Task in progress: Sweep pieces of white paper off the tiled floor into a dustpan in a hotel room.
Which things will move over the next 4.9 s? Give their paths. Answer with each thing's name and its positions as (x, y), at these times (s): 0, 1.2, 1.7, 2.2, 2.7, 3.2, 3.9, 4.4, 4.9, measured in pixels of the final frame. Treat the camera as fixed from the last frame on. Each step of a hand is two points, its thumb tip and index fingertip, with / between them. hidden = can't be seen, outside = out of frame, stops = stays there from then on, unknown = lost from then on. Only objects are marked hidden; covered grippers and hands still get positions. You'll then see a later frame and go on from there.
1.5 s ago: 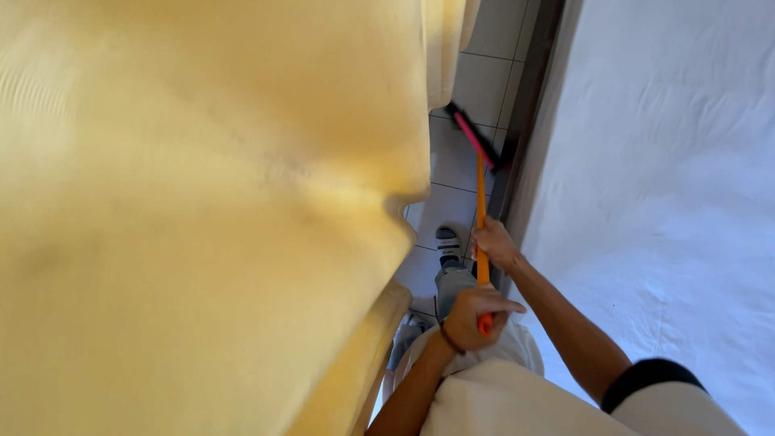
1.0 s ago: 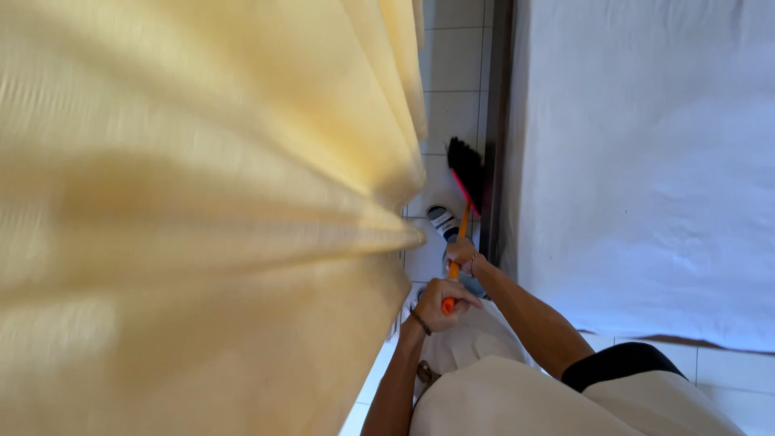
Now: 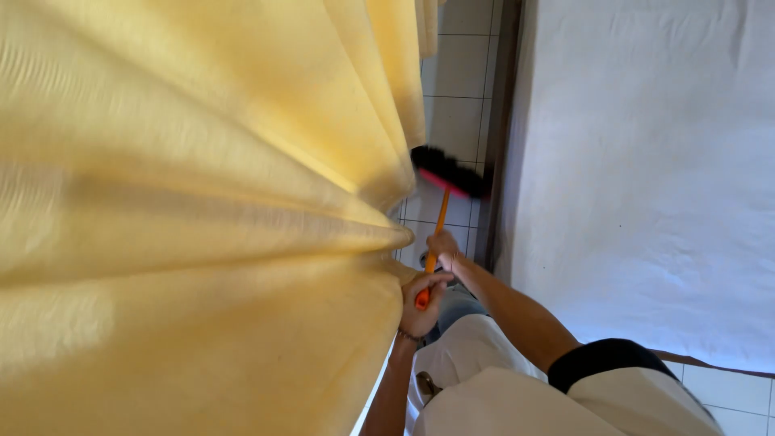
orange-handled broom with pink and black head: (441, 218) (417, 364) (430, 358) (427, 399) outside outside outside outside outside
left hand: (443, 283)/(448, 278) outside outside outside outside outside outside outside outside
right hand: (429, 238)/(430, 241) (415, 368)/(416, 365) (430, 367)/(429, 354) (433, 409)/(430, 403) outside outside outside outside outside

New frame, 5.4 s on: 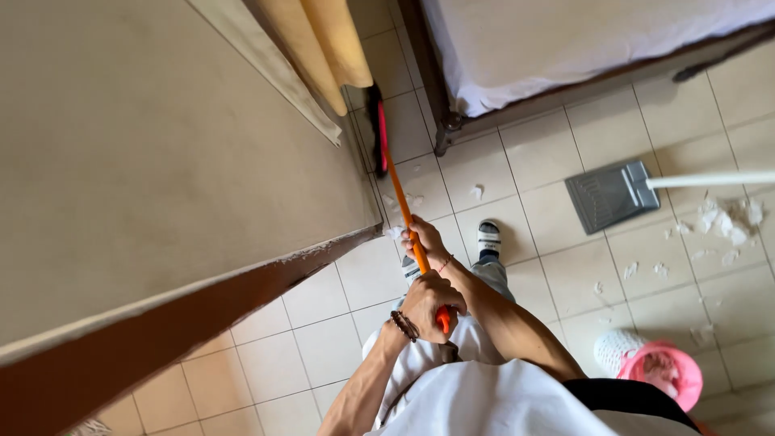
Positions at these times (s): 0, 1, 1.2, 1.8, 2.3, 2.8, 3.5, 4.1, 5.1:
orange-handled broom with pink and black head: (402, 203) (458, 270) (448, 257) (490, 266) (500, 230) (563, 181) (649, 165) (664, 157) (525, 231)
left hand: (446, 322)/(457, 312) outside/(530, 425) (493, 371)/(519, 360) (509, 399)/(527, 405) (547, 317)/(556, 322) (634, 297)/(645, 297) (663, 270)/(679, 279) (627, 211)/(631, 219) (537, 213)/(529, 218)
right hand: (410, 223)/(405, 221) (464, 297)/(461, 300) (455, 273)/(451, 281) (471, 285)/(472, 285) (477, 254)/(476, 256) (543, 216)/(536, 213) (601, 196)/(598, 198) (609, 183)/(602, 182) (476, 232)/(472, 228)

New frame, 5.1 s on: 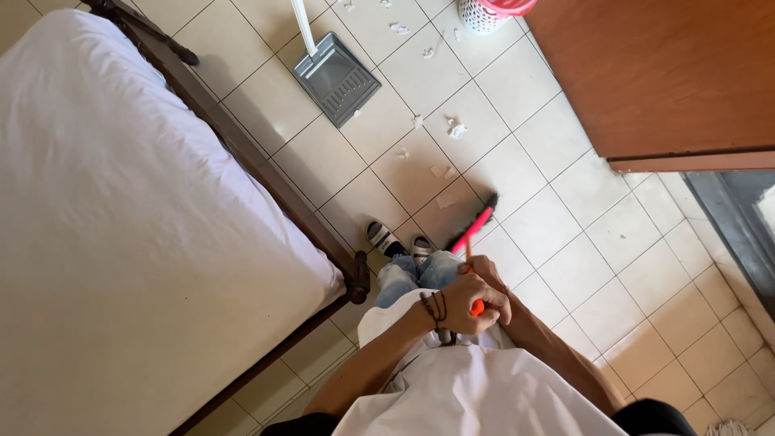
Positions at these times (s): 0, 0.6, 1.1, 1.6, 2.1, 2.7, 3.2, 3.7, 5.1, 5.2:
orange-handled broom with pink and black head: (469, 252) (475, 229) (559, 277) (506, 199) (570, 229) (481, 157) (595, 231) (548, 171) (650, 164) (671, 172)
left hand: (496, 316)/(504, 323) (528, 361)/(538, 363) (540, 322)/(550, 337) (551, 315)/(551, 320) (573, 328)/(586, 343) (521, 265)/(527, 269) (568, 290)/(578, 300) (585, 265)/(584, 270) (708, 274)/(731, 277) (730, 268)/(746, 272)
right hand: (463, 261)/(461, 268) (481, 250)/(479, 261) (525, 275)/(524, 278) (493, 223)/(493, 229) (534, 244)/(526, 248) (480, 178)/(467, 188) (562, 241)/(544, 242) (522, 192)/(525, 199) (607, 193)/(609, 197) (622, 197)/(622, 201)

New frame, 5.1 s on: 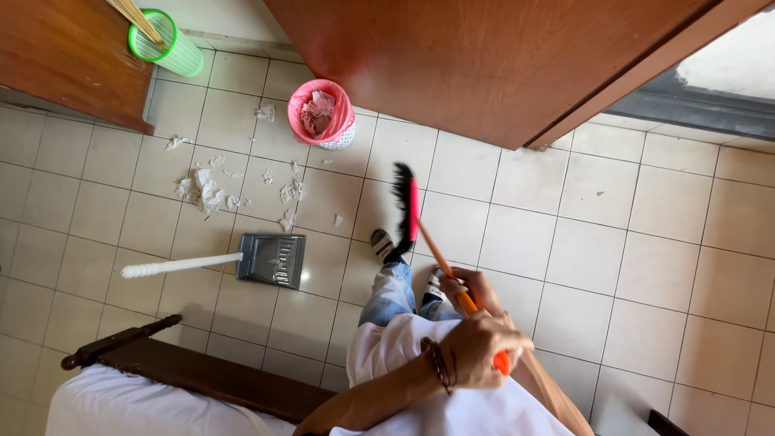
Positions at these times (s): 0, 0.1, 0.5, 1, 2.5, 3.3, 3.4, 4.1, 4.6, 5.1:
orange-handled broom with pink and black head: (436, 254) (459, 248) (439, 189) (365, 179) (405, 187) (374, 237) (357, 241) (350, 248) (296, 242) (314, 219)
left hand: (508, 362)/(528, 352) (513, 352)/(527, 350) (442, 237)/(452, 234) (425, 240)/(441, 237) (462, 232)/(470, 231) (431, 259)/(442, 256) (417, 264)/(428, 261) (372, 282)/(382, 282) (366, 306)/(376, 293) (340, 247)/(349, 243)
right hand: (450, 272)/(452, 277) (467, 264)/(468, 269) (439, 211)/(440, 211) (396, 200)/(399, 203) (416, 208)/(421, 210) (392, 242)/(398, 242) (379, 243)/(385, 242) (380, 249)/(386, 249) (334, 241)/(337, 245) (346, 219)/(349, 217)

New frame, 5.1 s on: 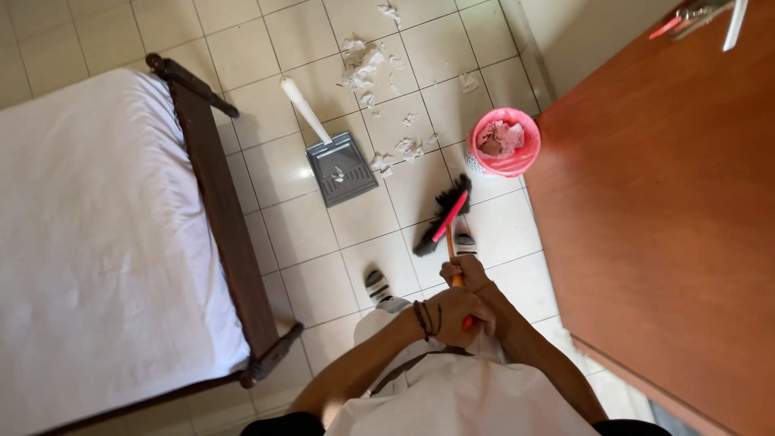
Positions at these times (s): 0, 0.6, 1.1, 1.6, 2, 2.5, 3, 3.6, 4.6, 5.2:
orange-handled broom with pink and black head: (451, 247) (494, 229) (418, 349) (440, 281) (400, 337) (388, 273) (392, 206) (346, 159) (341, 130) (296, 85)
left hand: (473, 325)/(484, 334) (616, 334)/(633, 325) (529, 325)/(530, 306) (499, 355)/(508, 351) (506, 384)/(515, 373) (448, 294)/(455, 290) (462, 247)/(469, 230) (325, 176)/(331, 142) (276, 69)/(269, 36) (280, 85)/(283, 76)
right hand: (450, 256)/(455, 259) (505, 247)/(510, 253) (443, 322)/(448, 326) (446, 267)/(449, 270) (426, 319)/(429, 319) (411, 267)/(411, 267) (416, 213)/(421, 217) (389, 182)/(383, 180) (355, 134)/(355, 131) (314, 91)/(311, 89)

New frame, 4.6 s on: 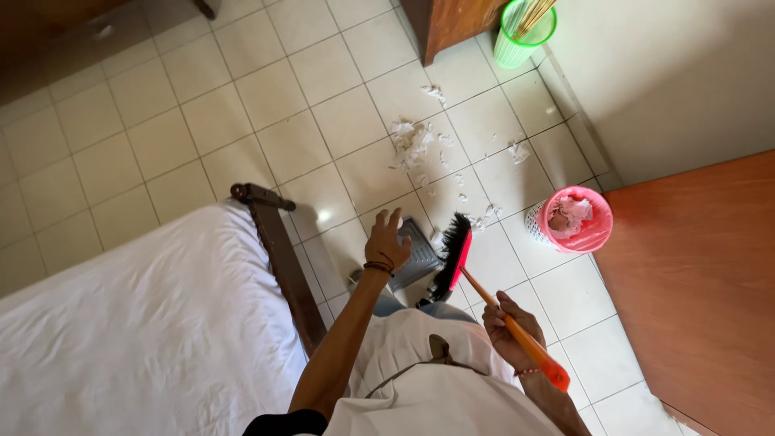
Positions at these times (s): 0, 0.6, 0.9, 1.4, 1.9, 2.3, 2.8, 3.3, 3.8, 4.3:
orange-handled broom with pink and black head: (484, 294) (442, 261) (398, 237) (354, 177) (346, 91) (301, 34) (212, 30) (79, 21) (9, 22) (16, 54)
gray dustpan with white handle: (413, 254) (408, 248) (376, 213) (323, 190) (325, 196) (311, 198) stops
left hand: (408, 237)/(400, 207) (380, 220)/(382, 210) (328, 202)/(322, 192) (282, 193)/(270, 191) (268, 189)/(259, 193) (291, 96)/(294, 105) (239, 43)/(264, 54) (131, 37)/(141, 46) (70, 53)/(81, 61) (60, 81)/(67, 87)
right hand: (503, 301)/(500, 295) (467, 272)/(463, 270) (421, 242)/(419, 236) (383, 183)/(378, 176) (364, 82)/(358, 82) (314, 33)/(308, 36) (215, 4)/(206, 8) outside outside outside/(16, 67)

